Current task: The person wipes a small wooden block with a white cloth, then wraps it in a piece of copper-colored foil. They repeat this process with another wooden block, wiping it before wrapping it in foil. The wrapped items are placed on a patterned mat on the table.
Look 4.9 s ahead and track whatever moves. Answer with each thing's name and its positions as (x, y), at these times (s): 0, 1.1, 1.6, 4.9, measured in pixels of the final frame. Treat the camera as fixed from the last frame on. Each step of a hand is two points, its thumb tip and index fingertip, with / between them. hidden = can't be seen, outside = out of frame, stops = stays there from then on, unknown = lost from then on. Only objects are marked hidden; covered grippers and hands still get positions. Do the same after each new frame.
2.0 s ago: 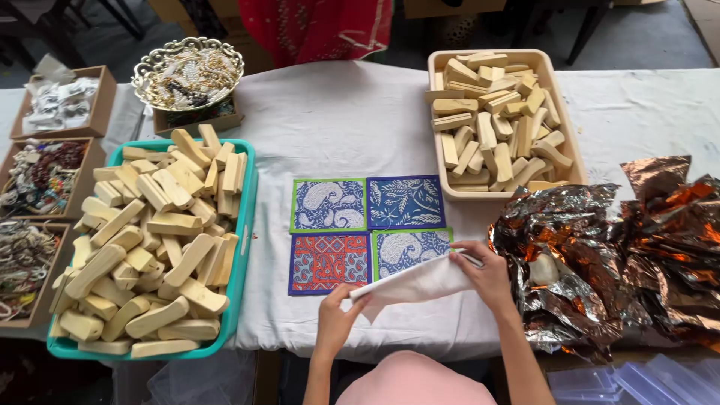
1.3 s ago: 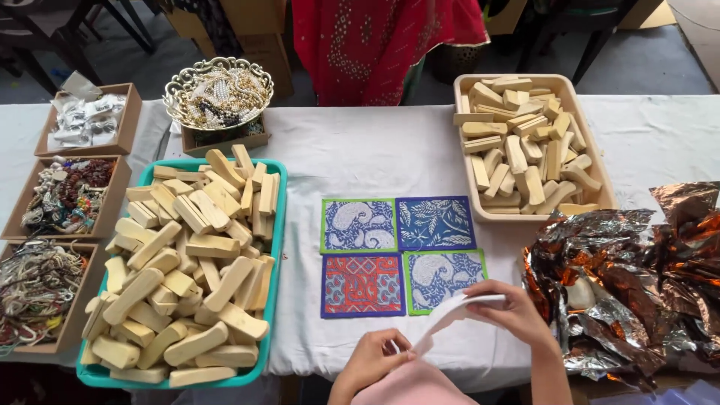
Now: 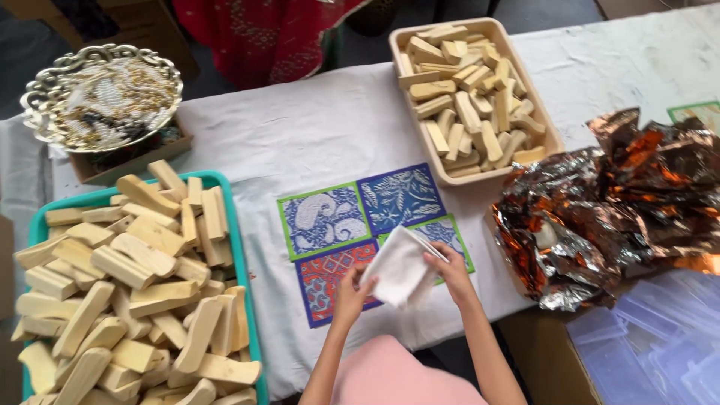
left hand: (376, 278)/(371, 270) (416, 321)/(413, 308) (424, 310)/(420, 300) unknown
right hand: (426, 256)/(424, 247) (473, 149)/(486, 130) (463, 150)/(472, 129) (364, 248)/(362, 234)

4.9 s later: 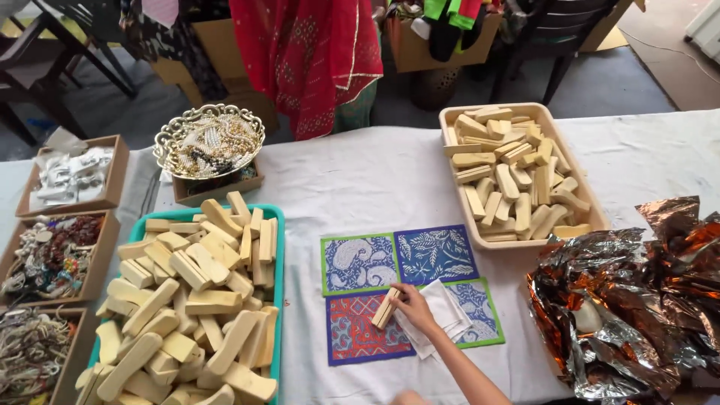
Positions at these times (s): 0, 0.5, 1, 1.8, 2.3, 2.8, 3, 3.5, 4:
white cloth: (439, 315) (439, 315) (439, 315) (439, 315) (439, 315) (439, 315) (439, 315) (430, 319) (458, 300)
small wooden block: hidden hidden hidden hidden hidden (508, 203) (460, 242) (413, 300) (413, 300)
right hand: (391, 299)/(391, 284) (385, 301)/(385, 286) (391, 297)/(391, 284) (442, 268)/(443, 260) (482, 224)/(480, 199) (493, 214)/(495, 206) (462, 253)/(462, 243) (438, 299)/(452, 276) (456, 290)/(463, 289)

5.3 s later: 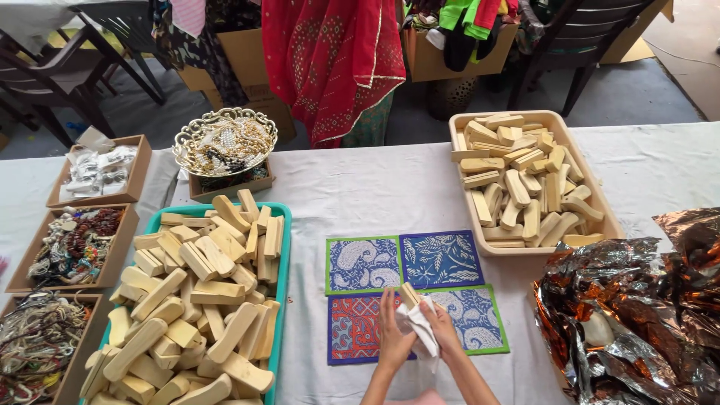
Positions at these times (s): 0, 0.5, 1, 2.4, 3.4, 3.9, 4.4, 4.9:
white cloth: (421, 326) (432, 297) (419, 328) (432, 319) (426, 319) (434, 300) (428, 329) (429, 303)
small wooden block: (409, 298) (436, 321) (407, 299) (409, 308) (412, 293) (439, 319) (407, 310) (437, 322)
left hand: (420, 325)/(388, 286) (436, 333)/(424, 309) (415, 319)/(380, 284) (418, 314)/(407, 293) (415, 308)/(392, 281) (440, 328)/(414, 294) (418, 322)/(402, 288) (439, 336)/(413, 300)
right hand: (422, 302)/(413, 299) (441, 285)/(433, 284) (421, 301)/(413, 305) (430, 294)/(423, 300) (428, 294)/(419, 298) (445, 287)/(438, 286) (427, 302)/(420, 305) (443, 293)/(437, 290)

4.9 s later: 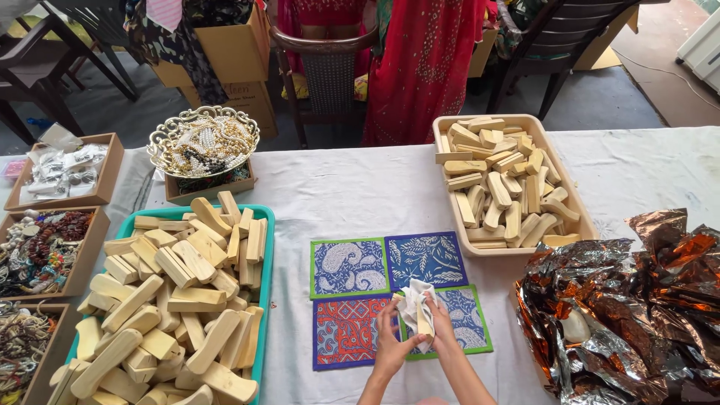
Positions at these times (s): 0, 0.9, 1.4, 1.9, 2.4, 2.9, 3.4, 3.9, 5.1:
white cloth: (415, 304) (420, 294) (401, 330) (419, 298) (412, 326) (425, 318) (421, 296) (421, 304) (421, 311)
small wooden block: (424, 322) (428, 319) (390, 302) (426, 321) (409, 309) (403, 307) (422, 324) (424, 321) (408, 317)
left hand: (427, 336)/(401, 301) (421, 333)/(411, 310) (403, 324)/(367, 293) (424, 337)/(411, 309) (418, 333)/(393, 301) (407, 317)/(392, 295) (421, 335)/(392, 303) (300, 251)/(291, 235) (400, 315)/(398, 299)
right hand: (429, 294)/(423, 291) (430, 287)/(426, 284) (404, 304)/(397, 303) (429, 295)/(423, 290) (421, 307)/(413, 300) (422, 300)/(417, 302) (429, 290)/(425, 286) (429, 291)/(424, 286) (423, 300)/(416, 301)

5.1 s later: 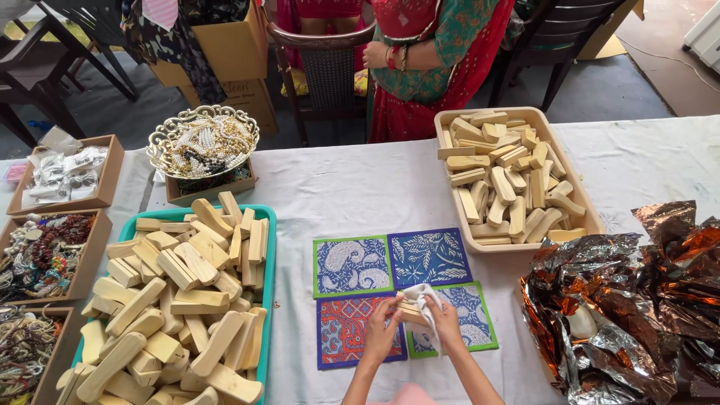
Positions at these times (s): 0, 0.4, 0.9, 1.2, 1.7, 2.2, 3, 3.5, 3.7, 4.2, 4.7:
white cloth: (425, 307) (434, 290) (411, 312) (426, 295) (416, 302) (456, 313) (422, 323) (428, 322) (433, 314) (437, 296) (413, 322)
small wooden block: (413, 315) (434, 320) (397, 299) (386, 308) (387, 310) (379, 308) stops
small wooden block: (402, 297) (402, 297) (402, 297) (402, 297) (402, 297) (423, 299) (428, 300) (417, 304) (423, 297) (443, 324) (403, 300)
left hand: (405, 313)/(402, 296) (432, 342)/(426, 314) (412, 325)/(386, 285) (401, 326)/(375, 291) (394, 314)/(385, 294) (414, 310)/(408, 296) (425, 329)/(411, 303) (408, 310)/(400, 292) (409, 309)/(409, 297) (432, 336)/(429, 320) (410, 324)/(382, 292)
right hand: (427, 297)/(420, 298) (446, 287)/(435, 288) (415, 301)/(409, 300) (419, 305)/(422, 286) (426, 315)/(417, 293) (473, 305)/(464, 298) (429, 299)/(423, 293) (434, 297)/(427, 297) (444, 291)/(435, 290) (450, 288)/(443, 287) (415, 305)/(409, 305)

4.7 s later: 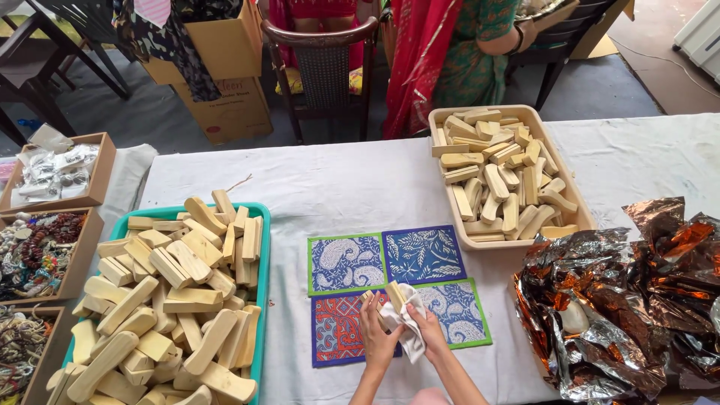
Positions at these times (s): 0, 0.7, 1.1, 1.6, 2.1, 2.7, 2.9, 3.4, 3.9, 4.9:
white cloth: (407, 322) (425, 295) (405, 327) (415, 312) (413, 311) (419, 306) (427, 306) (405, 305) (405, 320) (405, 316)
small wooden block: (368, 298) (368, 298) (368, 298) (368, 298) (368, 298) (380, 315) (378, 310) (409, 320) (390, 305) (403, 305)
small wooden block: (397, 298) (426, 318) (397, 302) (395, 310) (415, 321) (388, 302) (385, 290) stops
left hand: (404, 324)/(376, 293) (424, 332)/(413, 309) (410, 325)/(386, 295) (385, 308)/(379, 294) (416, 333)/(393, 300) (393, 336)/(373, 294) (394, 330)/(369, 292) (422, 346)/(396, 291) (404, 321)/(378, 282) (409, 326)/(384, 292)
right hand: (410, 305)/(404, 305) (434, 292)/(423, 291) (409, 303)/(399, 300) (414, 301)/(409, 301) (419, 300)/(413, 296) (425, 300)/(421, 296) (438, 296)/(430, 294) (409, 304)/(402, 298) (403, 308)/(397, 310) (411, 308)/(404, 308)

